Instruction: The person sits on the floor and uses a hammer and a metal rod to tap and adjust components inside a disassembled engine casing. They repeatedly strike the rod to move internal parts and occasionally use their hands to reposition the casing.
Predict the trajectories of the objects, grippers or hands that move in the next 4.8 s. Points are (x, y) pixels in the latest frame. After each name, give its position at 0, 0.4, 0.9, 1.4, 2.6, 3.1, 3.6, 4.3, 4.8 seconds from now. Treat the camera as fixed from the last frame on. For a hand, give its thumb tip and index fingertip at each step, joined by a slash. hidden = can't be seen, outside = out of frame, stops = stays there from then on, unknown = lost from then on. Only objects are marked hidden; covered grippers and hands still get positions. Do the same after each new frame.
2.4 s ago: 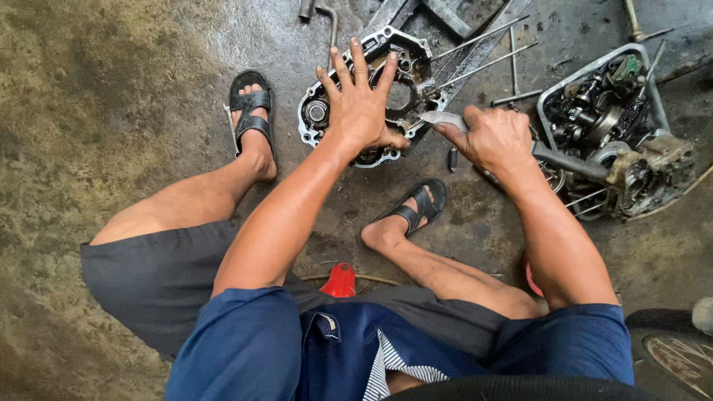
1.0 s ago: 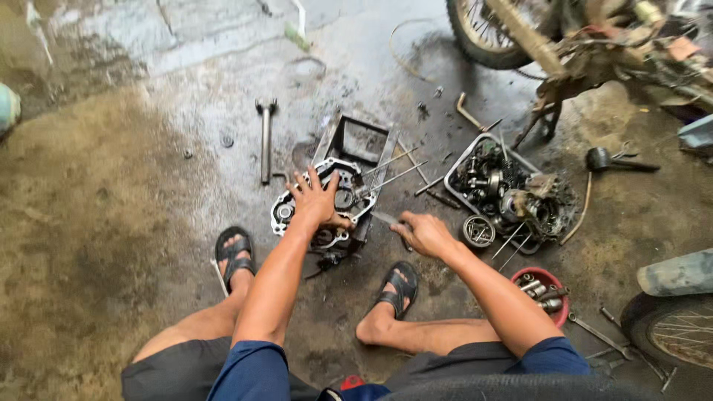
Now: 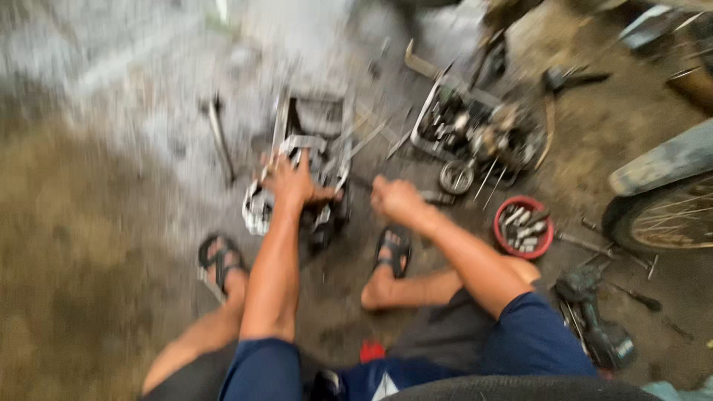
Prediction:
long knife with dark handle: (401, 196) (405, 185) (402, 185) (401, 184) (406, 173) (401, 168) (403, 177) (398, 177) (411, 190)
left hand: (343, 199)/(305, 149) (345, 201)/(306, 151) (342, 202)/(308, 151) (342, 201)/(307, 151) (343, 201)/(306, 150) (343, 200)/(305, 150) (344, 201)/(306, 149) (344, 200)/(305, 149) (308, 180)/(261, 157)
right hand: (376, 200)/(382, 199) (372, 180)/(382, 177) (370, 177)/(369, 180) (372, 179)/(374, 181) (373, 172)/(375, 171) (372, 167)/(370, 166) (368, 175)/(371, 174) (363, 169)/(371, 171) (389, 183)/(399, 186)

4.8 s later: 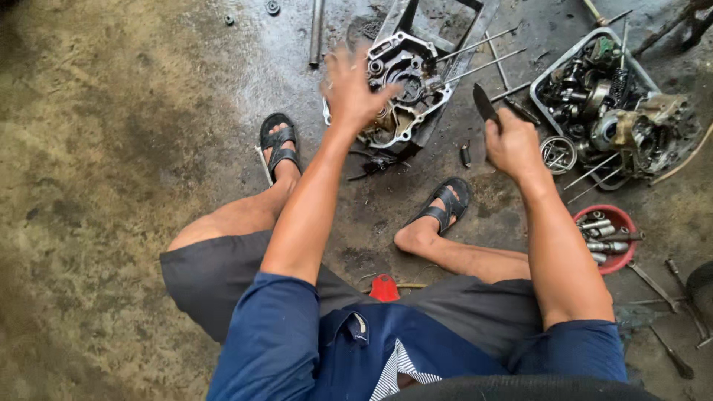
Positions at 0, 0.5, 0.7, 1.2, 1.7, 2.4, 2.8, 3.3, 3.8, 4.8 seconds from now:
long knife with dark handle: (513, 145) (470, 149) (465, 160) (454, 166) (459, 171) (455, 173) (453, 152) (459, 156) (511, 127) (524, 134)
left hand: (405, 89)/(364, 43) (367, 133)/(365, 131) (370, 134)/(365, 134) (370, 132)/(367, 134) (365, 139)/(369, 139) (368, 128)/(365, 134) (372, 131)/(370, 135) (373, 133)/(372, 136) stops
right hand: (490, 127)/(501, 134) (433, 119)/(446, 129) (423, 129)/(439, 140) (411, 138)/(428, 147) (420, 134)/(433, 152) (410, 146)/(427, 159) (406, 128)/(424, 137) (406, 136)/(426, 145) (425, 118)/(460, 126) (437, 120)/(473, 130)

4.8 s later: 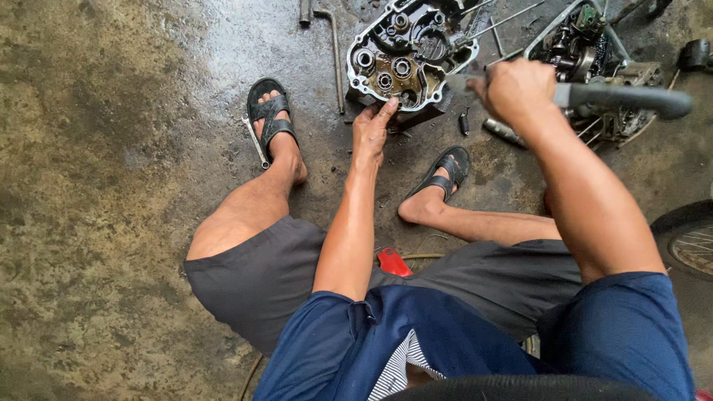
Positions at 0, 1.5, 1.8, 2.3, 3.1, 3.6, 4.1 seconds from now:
long knife with dark handle: (557, 95) (544, 58) (544, 95) (499, 110) (492, 117) (499, 118) (489, 119)
right hand: (466, 82)/(500, 93) (449, 65)/(469, 88) (482, 75)/(505, 76) (470, 69)/(473, 87) (456, 84)/(471, 91) (458, 85)/(474, 90) (451, 93)/(466, 98)

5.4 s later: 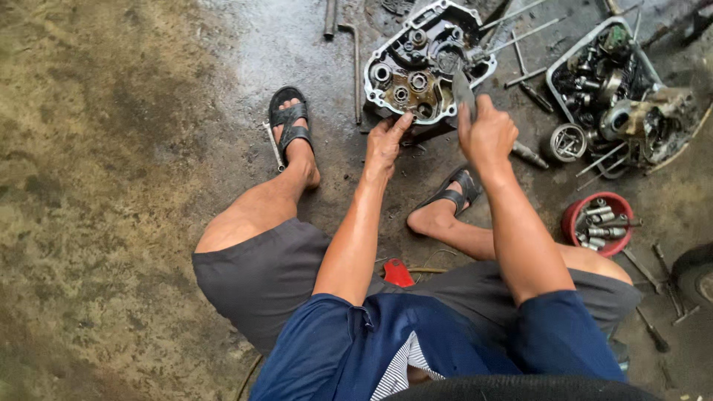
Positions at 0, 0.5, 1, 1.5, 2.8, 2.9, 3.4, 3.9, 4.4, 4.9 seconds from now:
long knife with dark handle: (486, 136) (471, 112) (437, 76) (447, 75) (461, 74) (450, 66) (542, 61) (555, 50) (585, 85) (484, 165)
left hand: (413, 114)/(404, 117) (354, 102)/(370, 104) (367, 119)/(382, 110) (367, 117)/(378, 102) (359, 111)/(375, 98) (361, 118)/(375, 102) (382, 111)/(398, 114) (409, 114)/(404, 118) (396, 89)/(392, 100) (388, 33)/(376, 40)
right hand: (461, 112)/(477, 119) (425, 98)/(440, 95) (384, 100)/(401, 100) (390, 98)/(413, 96) (407, 100)/(418, 97) (392, 97)/(406, 88) (497, 32)/(513, 46) (499, 43)/(509, 30) (519, 82)/(535, 68) (475, 139)/(485, 149)

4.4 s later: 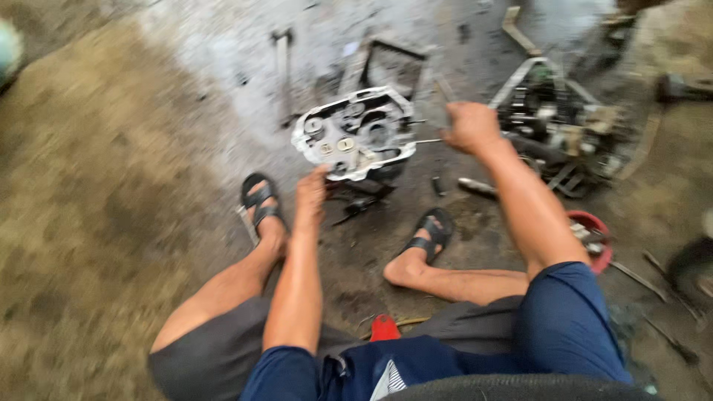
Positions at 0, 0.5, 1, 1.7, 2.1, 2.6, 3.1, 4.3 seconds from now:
aluminium engine crankcase half with two long studs: (355, 134) (357, 138) (351, 137) (349, 137) (350, 138) (351, 137) (352, 135) (367, 116)
long knife with dark handle: (496, 128) (429, 213) (464, 240) (450, 170) (456, 180) (452, 176) (454, 179) (464, 139)
left hand: (333, 164)/(335, 172) (310, 125)/(305, 130) (393, 209)/(391, 212) (403, 200)/(419, 201) (391, 198)/(411, 202) (389, 199)/(408, 202) (389, 198)/(405, 200) (374, 220)/(377, 211)
right hand: (439, 136)/(450, 122) (413, 193)/(427, 198) (445, 194)/(444, 217) (402, 147)/(415, 161) (405, 169)/(421, 169) (404, 159)/(421, 161) (405, 159)/(423, 160) (410, 137)/(422, 143)

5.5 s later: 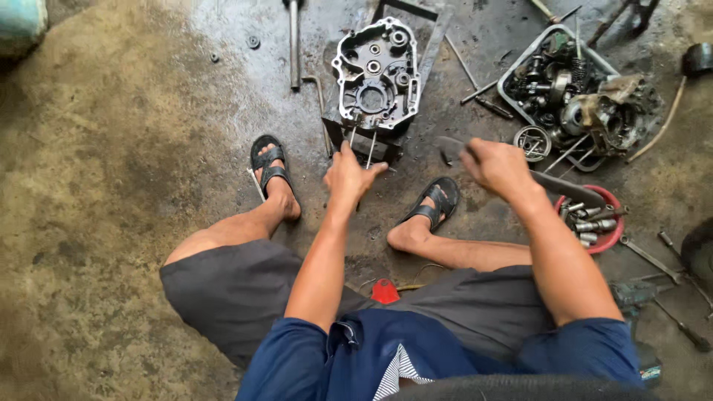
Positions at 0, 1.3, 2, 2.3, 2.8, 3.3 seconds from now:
aluminium engine crankcase half with two long studs: (377, 76) (380, 118) (387, 111) (371, 95) (347, 93) (348, 88)
long knife with dark handle: (519, 170) (559, 185) (543, 181) (542, 186) (538, 195) (552, 183)
left hand: (387, 170)/(345, 147) (371, 202)/(374, 184) (363, 205)/(367, 191) (354, 193)/(367, 177) (346, 191)/(361, 177) (351, 189)/(360, 172)
right hand: (463, 162)/(477, 160) (514, 180)/(518, 178) (499, 183)/(499, 175) (501, 187)/(501, 183) (505, 193)/(505, 187) (512, 177)/(515, 173)

